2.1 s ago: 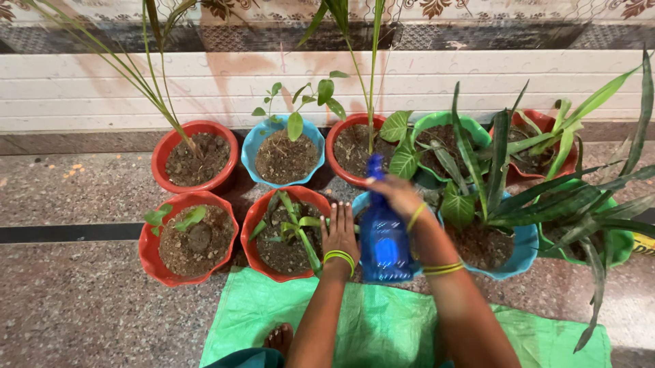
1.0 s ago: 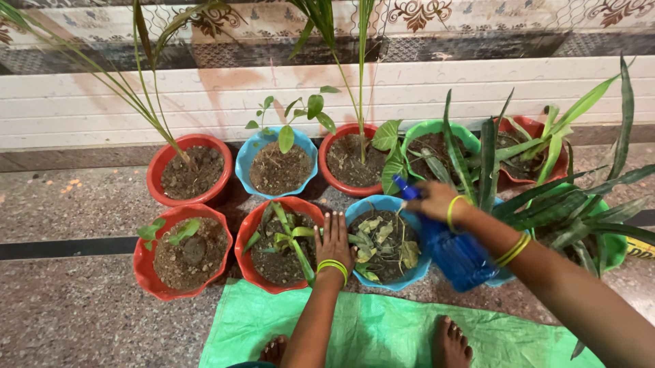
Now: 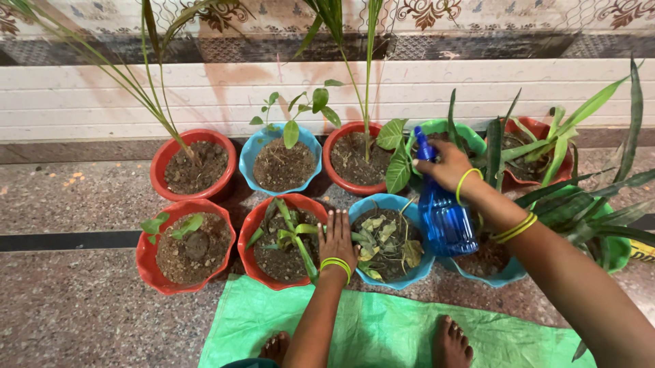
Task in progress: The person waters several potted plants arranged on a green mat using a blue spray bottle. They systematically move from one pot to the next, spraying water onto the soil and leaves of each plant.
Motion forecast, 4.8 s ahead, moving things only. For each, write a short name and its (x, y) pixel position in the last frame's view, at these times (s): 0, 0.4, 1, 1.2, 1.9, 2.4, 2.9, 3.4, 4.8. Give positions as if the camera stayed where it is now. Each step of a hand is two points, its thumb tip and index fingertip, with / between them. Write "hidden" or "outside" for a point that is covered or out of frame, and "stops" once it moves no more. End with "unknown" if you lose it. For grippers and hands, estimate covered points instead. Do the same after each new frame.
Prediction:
blue spray bottle: (441, 200) (442, 243) (450, 226) (448, 245) (428, 204) (429, 199) (422, 210) (421, 203) (439, 200)
right hand: (414, 166)/(426, 148) (394, 215)/(398, 194) (405, 195)/(412, 177) (398, 216)/(401, 191) (404, 163)/(402, 164) (410, 155)/(407, 159) (397, 160)/(397, 165) (394, 157)/(399, 159) (413, 153)/(419, 155)

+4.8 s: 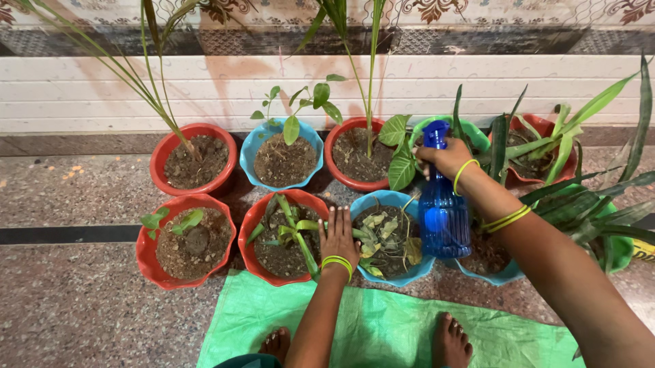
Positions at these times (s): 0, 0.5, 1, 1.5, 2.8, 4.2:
blue spray bottle: (442, 198) (459, 193) (461, 194) (461, 196) (439, 211) (465, 192)
right hand: (416, 151)/(421, 153) (437, 145)/(445, 144) (440, 145)/(447, 144) (439, 145)/(446, 147) (401, 170)/(410, 171) (440, 147)/(446, 146)

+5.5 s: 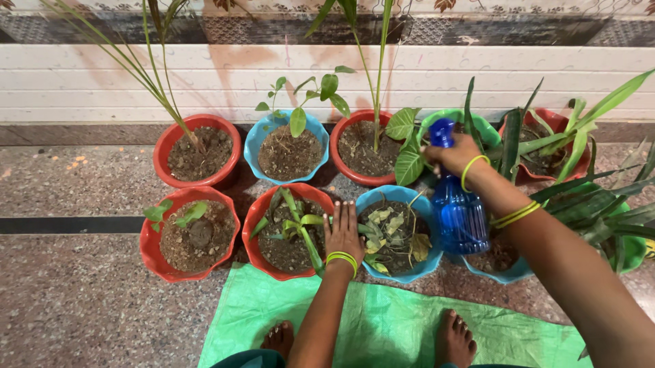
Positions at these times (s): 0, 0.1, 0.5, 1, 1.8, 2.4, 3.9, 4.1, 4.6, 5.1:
blue spray bottle: (455, 196) (465, 190) (487, 187) (436, 200) (402, 189) (445, 178) (472, 217) (467, 226) (479, 228) (514, 231)
right hand: (423, 151)/(430, 151) (438, 145)/(444, 142) (468, 136)/(476, 139) (400, 157)/(408, 158) (367, 149)/(375, 149) (418, 133)/(427, 133) (421, 187)/(429, 183) (410, 207)/(417, 200) (420, 223)/(422, 211) (445, 222)/(448, 208)

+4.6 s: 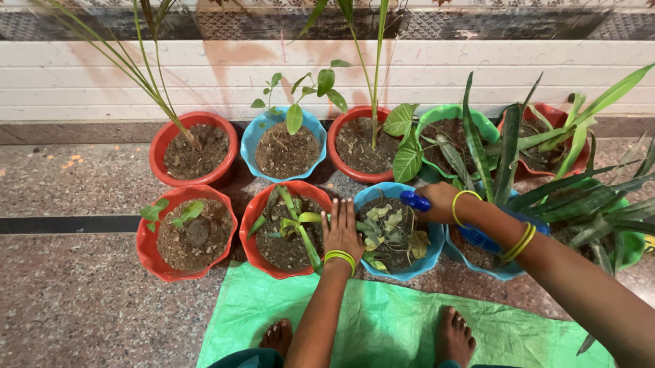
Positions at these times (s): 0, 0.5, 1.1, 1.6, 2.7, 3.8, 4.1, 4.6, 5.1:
blue spray bottle: (477, 225) (512, 227) (539, 227) (558, 221) (574, 211) (492, 196) (470, 197) (457, 195) (459, 197)
right hand: (418, 220)/(420, 208) (444, 218)/(447, 205) (479, 201)/(485, 192) (506, 183)/(515, 180) (561, 161)/(564, 165) (458, 148)/(470, 152) (433, 152)/(445, 154) (418, 152)/(428, 152) (418, 154)/(428, 153)

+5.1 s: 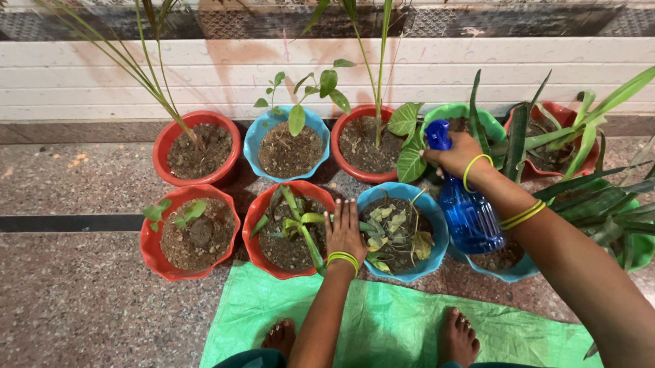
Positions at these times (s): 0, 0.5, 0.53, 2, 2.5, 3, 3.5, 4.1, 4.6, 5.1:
blue spray bottle: (464, 196) (451, 201) (450, 201) (414, 208) (402, 210) (360, 208) (278, 206) (224, 197) (257, 194) (241, 201)
left hand: (359, 236)/(350, 200) (360, 236)/(350, 199) (360, 236)/(351, 199) (359, 230)/(348, 199) (411, 196)/(367, 154) (394, 175)/(366, 147) (312, 173)/(297, 154) (274, 172)/(257, 152) (300, 176)/(287, 159) (281, 176)/(268, 159)
right hand: (421, 153)/(432, 152) (407, 161)/(415, 159) (405, 161)/(414, 158) (373, 169)/(384, 166) (365, 158)/(373, 162) (403, 176)/(406, 162) (416, 225)/(428, 198) (410, 229)/(431, 194) stops

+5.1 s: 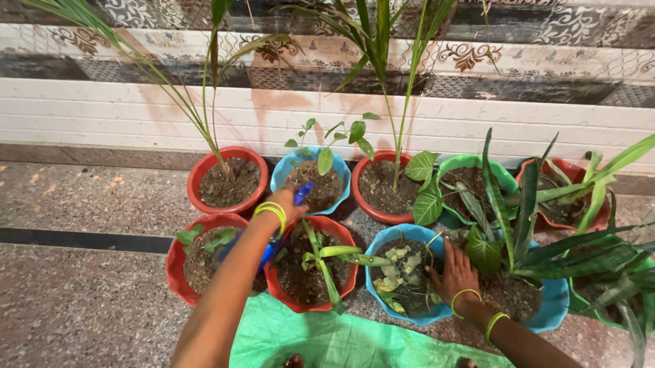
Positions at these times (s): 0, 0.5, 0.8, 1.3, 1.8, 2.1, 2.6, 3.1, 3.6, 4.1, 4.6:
blue spray bottle: (265, 230) (239, 224) (259, 234) (225, 230) (264, 253) (223, 244) (246, 272) (212, 272) (197, 270) (266, 266) (251, 241)
left hand: (305, 209)/(293, 192) (276, 198)/(259, 179) (293, 206)/(281, 194) (261, 201)/(243, 187) (300, 231)/(292, 219) (264, 219)/(251, 202) (283, 250)/(274, 234) (253, 250)/(244, 245) (246, 251)/(240, 249) (303, 245)/(299, 229) (281, 213)/(267, 200)

